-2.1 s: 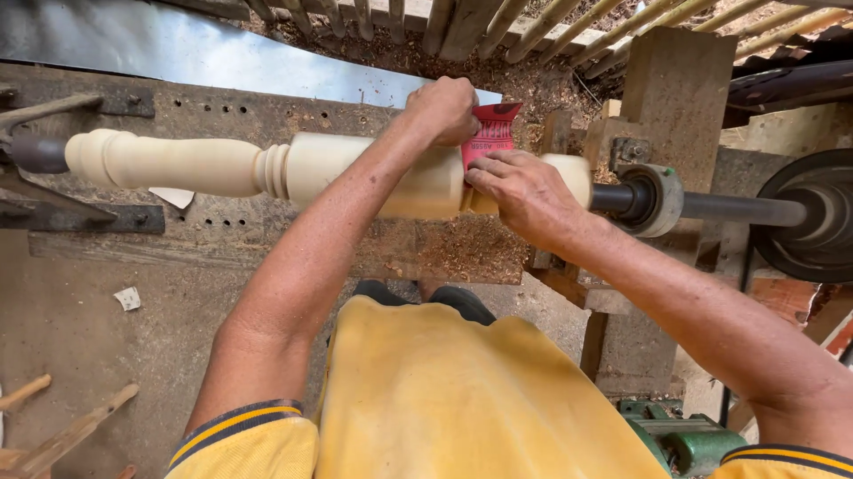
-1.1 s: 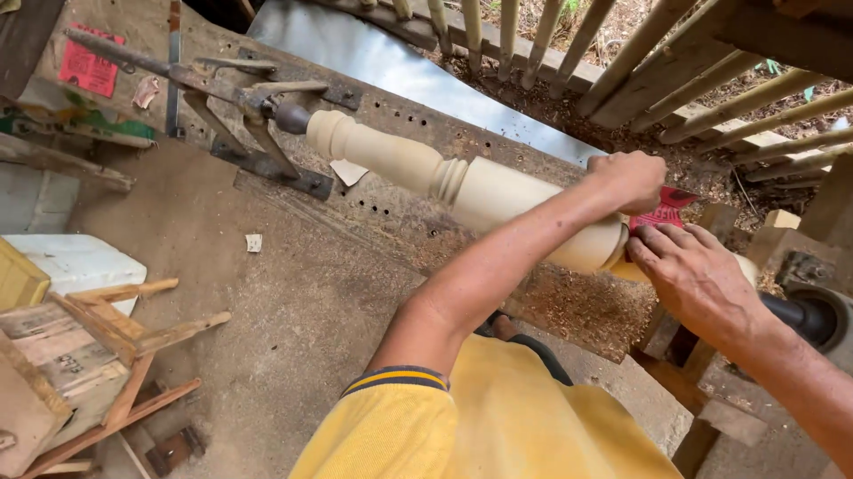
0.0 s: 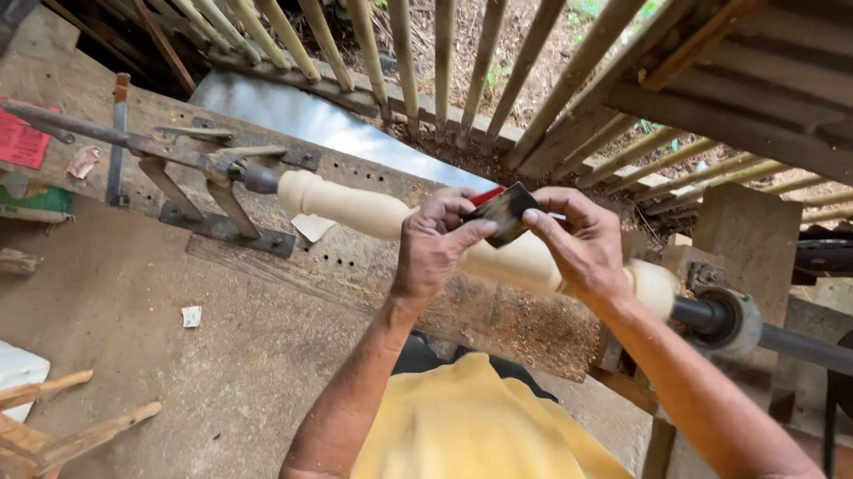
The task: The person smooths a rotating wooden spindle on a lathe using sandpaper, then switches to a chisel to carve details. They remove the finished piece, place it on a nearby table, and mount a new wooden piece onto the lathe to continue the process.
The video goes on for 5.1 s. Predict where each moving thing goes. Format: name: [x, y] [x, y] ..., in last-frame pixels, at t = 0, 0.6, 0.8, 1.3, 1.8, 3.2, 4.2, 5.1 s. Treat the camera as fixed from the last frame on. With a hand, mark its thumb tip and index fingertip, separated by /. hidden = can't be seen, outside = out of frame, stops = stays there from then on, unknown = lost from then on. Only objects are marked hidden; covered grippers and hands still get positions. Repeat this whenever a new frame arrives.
folded red and black sandpaper: [503, 214] [419, 240] [394, 258] [336, 249] [344, 276] [341, 268] [360, 282] [376, 282]
left hand: [488, 230]/[481, 207] [410, 260]/[414, 243] [381, 269]/[386, 258] [340, 273]/[340, 268] [350, 285]/[342, 282] [345, 276]/[340, 276] [361, 298]/[360, 286] [373, 298]/[371, 293]
right hand: [527, 218]/[524, 200] [443, 230]/[440, 217] [406, 246]/[405, 234] [349, 261]/[336, 245] [339, 275]/[333, 272] [337, 261]/[335, 264] [365, 263]/[363, 265] [377, 270]/[373, 268]

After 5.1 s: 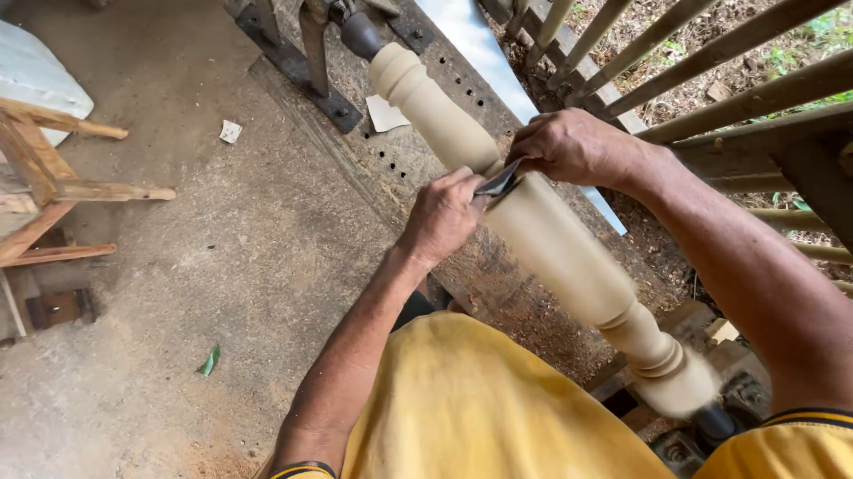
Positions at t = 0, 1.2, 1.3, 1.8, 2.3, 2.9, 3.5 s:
folded red and black sandpaper: [500, 181] [408, 72] [409, 73] [408, 79] [415, 87] [419, 101] [447, 214]
pale turned wooden spindle: [540, 233] [540, 233] [540, 233] [540, 233] [540, 233] [540, 233] [569, 242]
left hand: [482, 195]/[481, 189] [394, 91]/[392, 84] [395, 94]/[392, 90] [395, 97]/[392, 85] [391, 102]/[394, 71] [396, 120]/[400, 89] [426, 227]/[429, 218]
right hand: [518, 171]/[510, 167] [406, 61]/[407, 59] [409, 60]/[408, 56] [410, 62]/[406, 59] [410, 67]/[403, 64] [419, 86]/[401, 73] [465, 109]/[482, 91]

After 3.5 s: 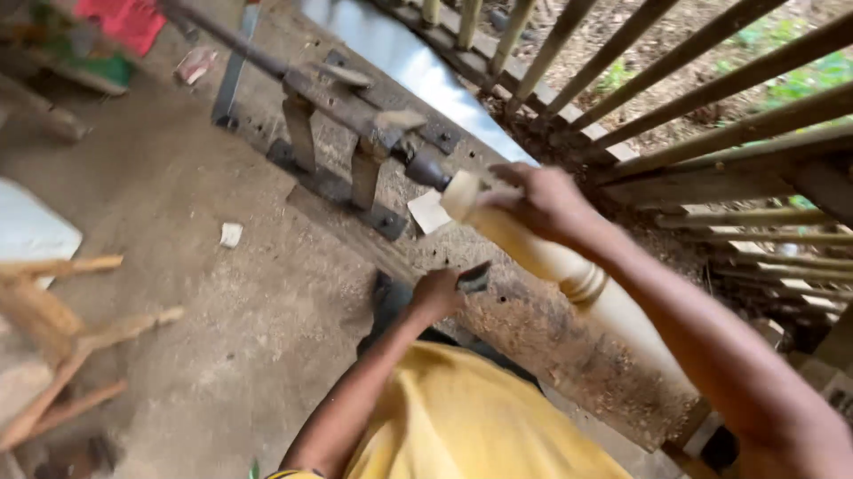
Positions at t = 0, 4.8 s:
pale turned wooden spindle: [606, 299] outside
left hand: [457, 296]/[456, 285] [509, 383]/[514, 371]
right hand: [485, 208]/[494, 182] [470, 459]/[473, 459]

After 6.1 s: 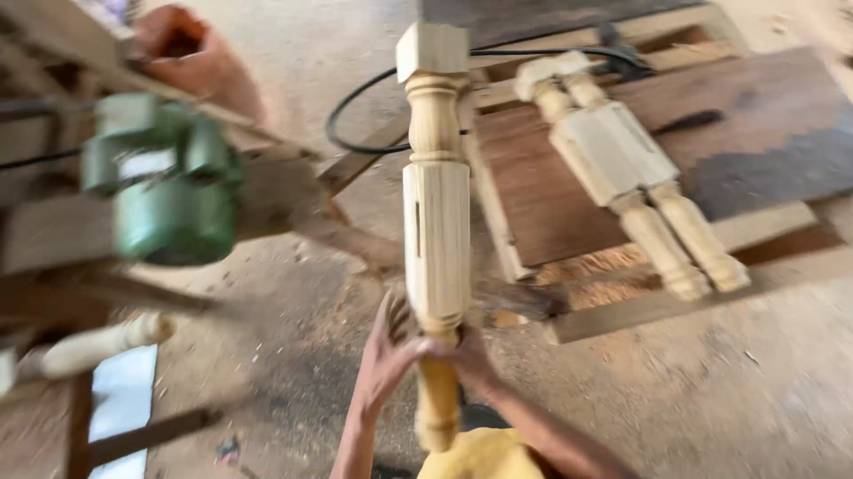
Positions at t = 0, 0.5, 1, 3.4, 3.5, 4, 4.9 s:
yellowish turned wooden spindle with slot: [437, 246] outside outside outside outside outside outside
left hand: [422, 344]/[383, 297] outside outside unknown
right hand: [428, 342]/[430, 331] outside outside outside outside outside outside

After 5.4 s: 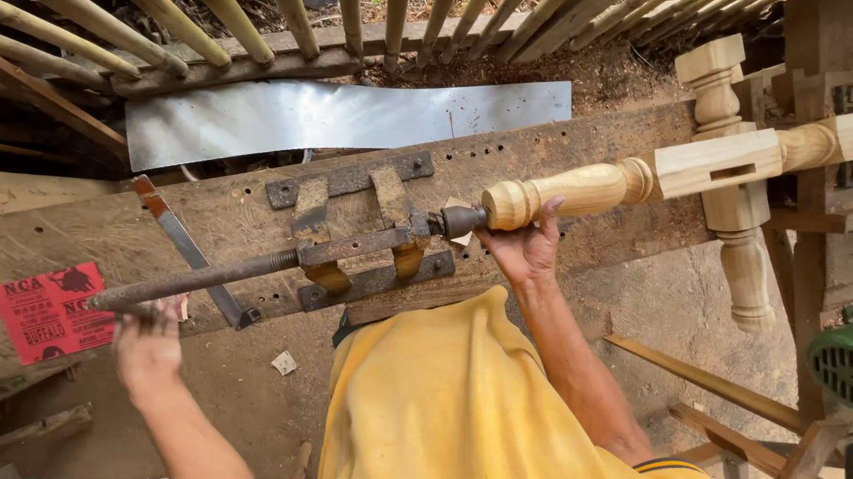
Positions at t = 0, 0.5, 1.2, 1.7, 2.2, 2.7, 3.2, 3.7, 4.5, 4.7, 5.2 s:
folded red and black sandpaper: [566, 172] [566, 172] [566, 172] [566, 172] [566, 172] [566, 172] [480, 244] [496, 276] [538, 287] [546, 295] [535, 119]
metal tailstock crank screw: [140, 293] hidden hidden [130, 291] [137, 289] [131, 274] [188, 279] stops
right hand: [562, 207]/[517, 187] [563, 210]/[520, 190] [560, 216]/[517, 196] [559, 210]/[516, 190] [565, 209]/[523, 188] [568, 223]/[540, 204] [489, 239]/[517, 225] [519, 277]/[516, 267] [572, 314]/[573, 313] [586, 337]/[572, 333] [567, 177]/[538, 178]

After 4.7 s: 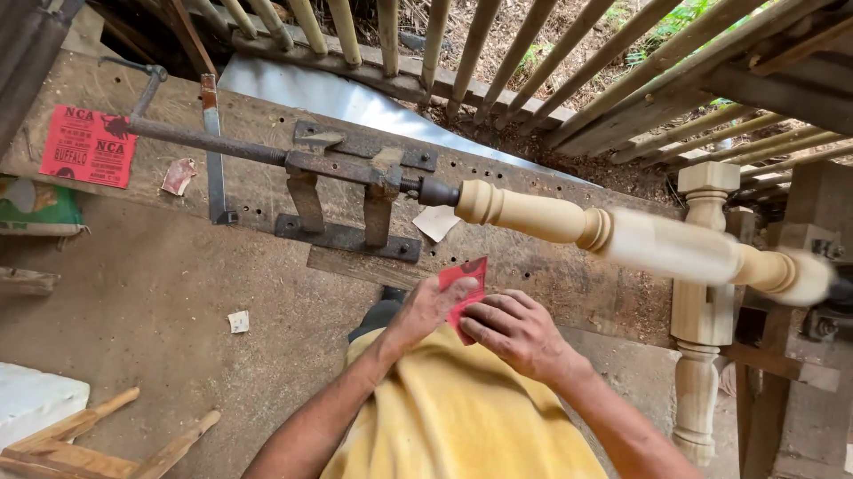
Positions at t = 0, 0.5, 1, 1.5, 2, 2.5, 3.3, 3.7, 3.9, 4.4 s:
folded red and black sandpaper: [465, 293] [504, 139] [501, 156] [495, 163] [504, 170] [505, 161] [491, 157] [515, 168] [517, 165] [519, 148]
left hand: [465, 278]/[465, 296] [502, 141]/[497, 159] [486, 168]/[481, 172] [478, 173]/[474, 178] [487, 173]/[486, 175] [485, 173]/[483, 175] [487, 164]/[480, 174] [498, 178]/[492, 177] [502, 179]/[490, 180] [514, 163]/[507, 173]
right hand: [482, 330]/[466, 315] [509, 181]/[484, 174] [493, 189]/[489, 194] [489, 206]/[465, 192] [504, 198]/[483, 191] [501, 199]/[505, 200] [505, 182]/[484, 187] [520, 194]/[509, 199] [513, 201]/[508, 200] [513, 187]/[504, 187]

